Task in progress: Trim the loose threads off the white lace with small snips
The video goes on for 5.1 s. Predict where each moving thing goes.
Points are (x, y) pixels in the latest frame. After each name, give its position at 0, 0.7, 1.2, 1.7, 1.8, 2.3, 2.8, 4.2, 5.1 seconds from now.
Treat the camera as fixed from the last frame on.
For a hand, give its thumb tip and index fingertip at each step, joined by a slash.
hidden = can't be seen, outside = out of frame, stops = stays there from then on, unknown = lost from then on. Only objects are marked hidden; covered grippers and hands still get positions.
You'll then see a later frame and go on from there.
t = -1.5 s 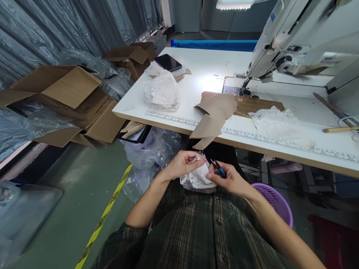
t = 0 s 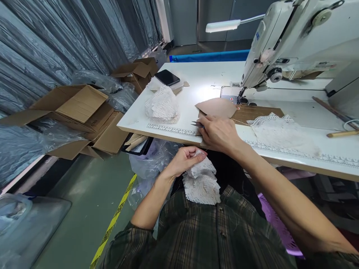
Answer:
blue thread snips: (199, 125) (202, 142) (205, 156) (219, 192) (219, 187) (218, 180) (226, 176) (325, 138) (299, 112)
single white lace piece: (201, 165) (200, 168) (197, 168) (203, 185) (203, 181) (202, 179) hidden hidden hidden
stack of white lace pieces: (202, 190) (202, 190) (202, 190) (202, 190) (202, 190) (204, 185) (201, 175) (172, 96) (162, 101)
chain of beige fabric pieces: (217, 111) (214, 116) (214, 116) (214, 116) (214, 116) (214, 116) (214, 116) (214, 116) (216, 95)
left hand: (209, 158)/(207, 157) (208, 158)/(208, 159) (206, 159)/(203, 162) (208, 176)/(209, 178) (208, 174)/(209, 173) (205, 182)/(198, 165) (198, 178)/(190, 172) (178, 102)/(188, 80) (230, 101)/(228, 105)
right hand: (200, 127)/(200, 126) (211, 155)/(211, 166) (205, 154)/(207, 165) (206, 196)/(214, 196) (208, 191)/(215, 194) (209, 181)/(213, 179) (218, 176)/(220, 176) (323, 127)/(316, 120) (234, 114)/(227, 112)

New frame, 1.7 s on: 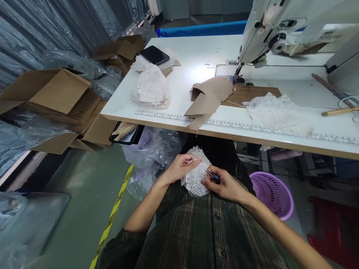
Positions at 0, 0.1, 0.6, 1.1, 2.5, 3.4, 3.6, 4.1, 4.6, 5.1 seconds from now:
blue thread snips: (213, 176) (213, 171) (212, 165) (220, 160) (320, 117) (296, 92) stops
stack of white lace pieces: (197, 185) (197, 185) (198, 171) (194, 161) (160, 76) (149, 82) (149, 82) (152, 75) (144, 73) (146, 68)
chain of beige fabric pieces: (209, 99) (209, 99) (209, 99) (209, 99) (209, 99) (211, 74) (208, 75) (213, 83) (214, 77) (213, 70)
left hand: (202, 162)/(203, 163) (202, 159)/(203, 159) (200, 168)/(192, 152) (192, 164)/(184, 159) (168, 83)/(178, 54) (226, 80)/(223, 86) (219, 84)/(219, 88) (171, 83)/(155, 53) (157, 85)/(151, 61) (238, 71)/(233, 72)
right hand: (201, 181)/(208, 180) (203, 176)/(209, 178) (203, 167)/(207, 164) (213, 161)/(215, 161) (322, 104)/(315, 98) (230, 95)/(223, 94) (222, 102)/(218, 93) (228, 106)/(223, 95) (227, 101)/(221, 93) (227, 100)/(221, 96)

